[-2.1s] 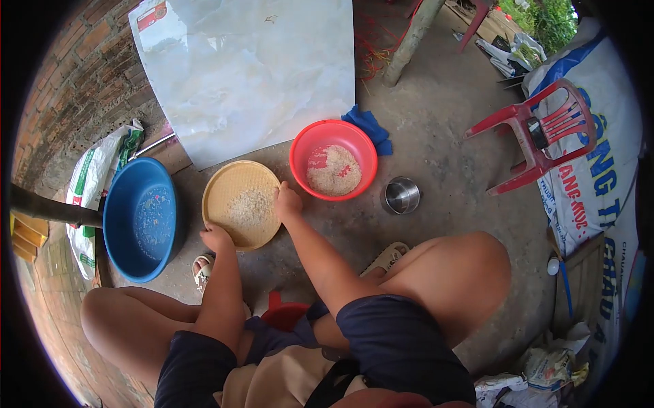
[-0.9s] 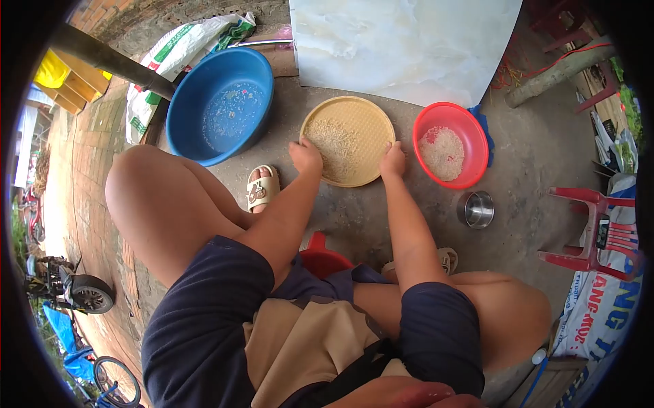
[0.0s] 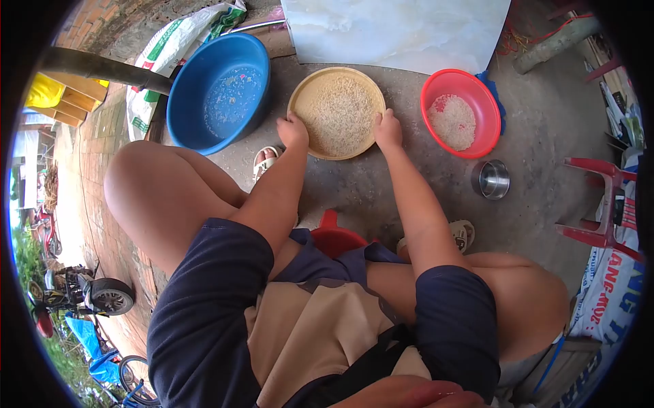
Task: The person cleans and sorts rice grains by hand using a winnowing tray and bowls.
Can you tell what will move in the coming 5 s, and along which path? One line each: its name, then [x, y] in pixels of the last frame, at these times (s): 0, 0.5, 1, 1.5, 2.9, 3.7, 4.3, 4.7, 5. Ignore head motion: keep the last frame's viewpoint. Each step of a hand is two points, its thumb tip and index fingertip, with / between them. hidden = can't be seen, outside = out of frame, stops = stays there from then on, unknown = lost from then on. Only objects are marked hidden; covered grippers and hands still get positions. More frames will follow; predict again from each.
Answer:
round woven winnowing tray: [336, 113] [350, 117] [354, 114] stops
small steel bowl: [492, 180] [492, 180] [492, 180] [492, 180] [492, 180] [494, 180] [480, 179] [476, 166] [475, 165]
left hand: [290, 111]/[288, 120] [306, 109]/[299, 114] [388, 141]/[394, 124] [360, 92]/[361, 102] [381, 125]/[378, 107] unknown
right hand: [379, 113]/[386, 117] [389, 123]/[399, 124] [395, 120]/[402, 124] [404, 110]/[405, 115] [502, 134]/[488, 134] [494, 159]/[489, 169] [463, 162]/[470, 165] [455, 153]/[464, 152] [438, 154]/[445, 153]

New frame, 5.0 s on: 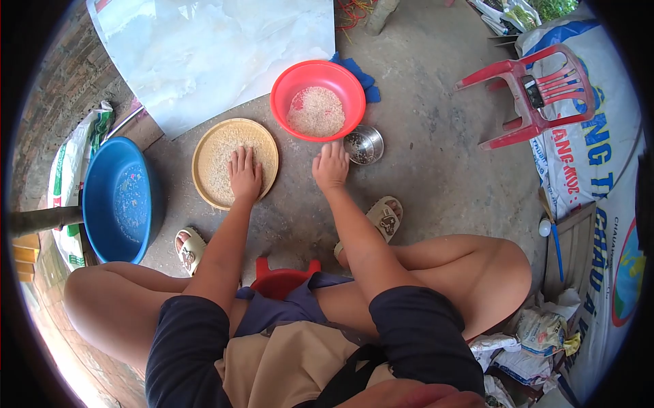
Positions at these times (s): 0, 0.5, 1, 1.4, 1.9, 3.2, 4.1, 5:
left hand: [258, 164]/[250, 149] [249, 163]/[249, 159] [241, 138]/[238, 134] [240, 164]/[222, 152] [233, 170]/[233, 153] [201, 136]/[210, 155] [257, 127]/[259, 147] [234, 125]/[248, 138]
right hand: [319, 157]/[325, 153] [250, 162]/[252, 163] [264, 141]/[255, 149] [268, 148]/[267, 157] [267, 149]/[267, 159] [266, 148]/[266, 159] [257, 141]/[249, 148] [271, 132]/[276, 145]

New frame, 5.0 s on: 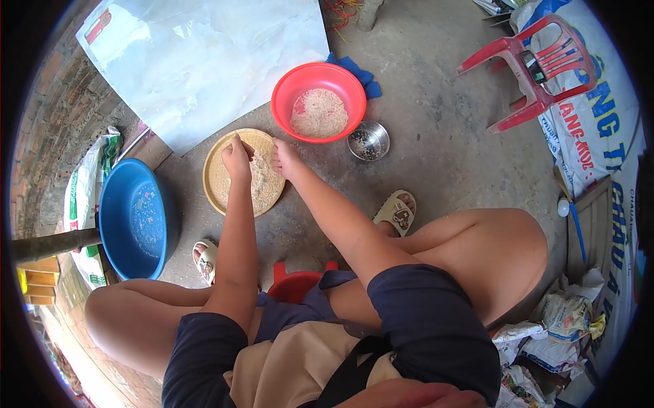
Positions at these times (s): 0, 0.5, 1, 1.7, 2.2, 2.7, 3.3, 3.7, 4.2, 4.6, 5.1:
left hand: [237, 136]/[252, 147] [263, 164]/[251, 152] unknown
right hand: [274, 138]/[281, 150] [356, 105]/[346, 115] [377, 124]/[369, 132] [368, 123]/[373, 127] [290, 119]/[291, 116] [271, 131]/[270, 134] [270, 136]/[262, 139] [334, 94]/[320, 104] [358, 129]/[359, 134] [338, 119]/[344, 115] [263, 168]/[263, 164]

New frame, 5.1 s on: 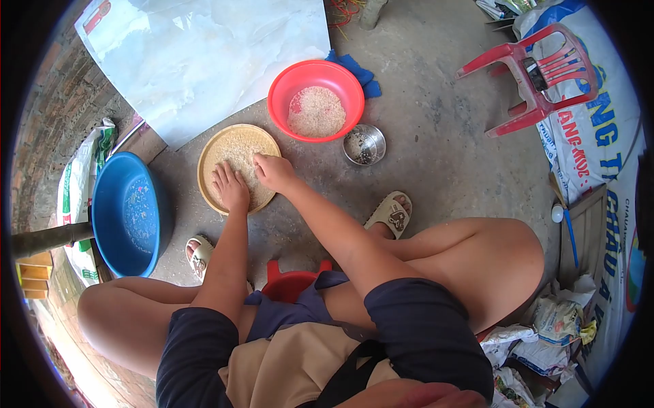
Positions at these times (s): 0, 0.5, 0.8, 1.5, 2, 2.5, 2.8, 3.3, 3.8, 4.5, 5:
left hand: [237, 172]/[223, 162] [229, 179]/[227, 158] [220, 172]/[214, 154] [209, 142]/[218, 143] [219, 127]/[224, 145] [254, 132]/[253, 148] [259, 141]/[256, 147] [261, 133]/[260, 134] [255, 158]/[242, 140] [275, 180]/[260, 150] [275, 171]/[272, 164]
right hand: [259, 165]/[260, 161] [273, 167]/[275, 166] [273, 166]/[274, 165] [272, 164]/[273, 163] [264, 153]/[261, 158] [268, 138]/[249, 150] [269, 140]/[252, 146] [269, 138]/[264, 141] [344, 89]/[334, 95] [372, 126]/[369, 131] [295, 109]/[295, 110]

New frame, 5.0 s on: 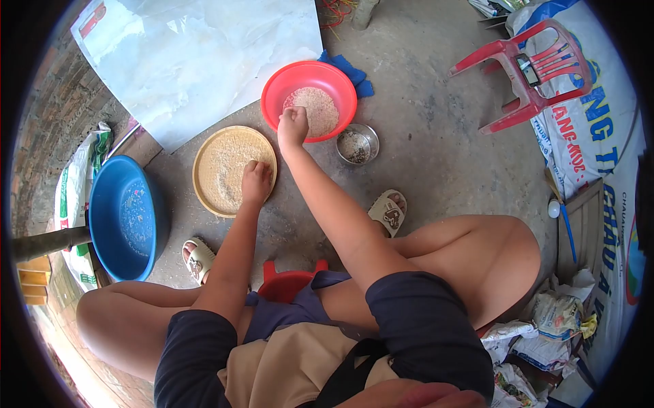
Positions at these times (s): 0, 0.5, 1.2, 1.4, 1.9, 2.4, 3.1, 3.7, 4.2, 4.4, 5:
left hand: [269, 172]/[266, 165] [245, 153]/[247, 152] [221, 133]/[221, 152] [237, 132]/[232, 149] [259, 137]/[256, 144] [252, 133]/[250, 132] [275, 173]/[266, 151] [266, 171]/[266, 160] [261, 169]/[261, 166] [254, 158]/[254, 157] [257, 135]/[255, 132]
right hand: [288, 110]/[288, 111] [263, 144]/[259, 148] [268, 144]/[261, 148] [265, 145]/[259, 150] [259, 143]/[250, 147] [268, 134]/[259, 137] [359, 106]/[351, 108] [350, 112]/[354, 116] [280, 113]/[275, 119] [263, 129]/[260, 135] [272, 122]/[262, 122]

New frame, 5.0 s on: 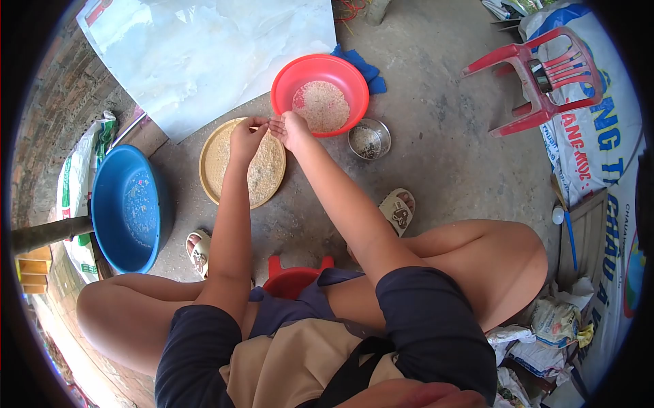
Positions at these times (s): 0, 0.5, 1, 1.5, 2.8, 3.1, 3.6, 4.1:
left hand: [267, 128]/[265, 124] [275, 170]/[266, 147] [275, 166]/[272, 161] [266, 155]/[265, 153] [221, 110]/[222, 130] [243, 107]/[238, 125] [278, 125]/[276, 123] [251, 125]/[246, 117]
right hand: [283, 115]/[273, 115] [360, 101]/[363, 105] [359, 114]/[365, 114] [290, 105]/[290, 116] [277, 115]/[265, 120] [275, 115]/[263, 121] [270, 117]/[267, 118] [302, 86]/[301, 97]

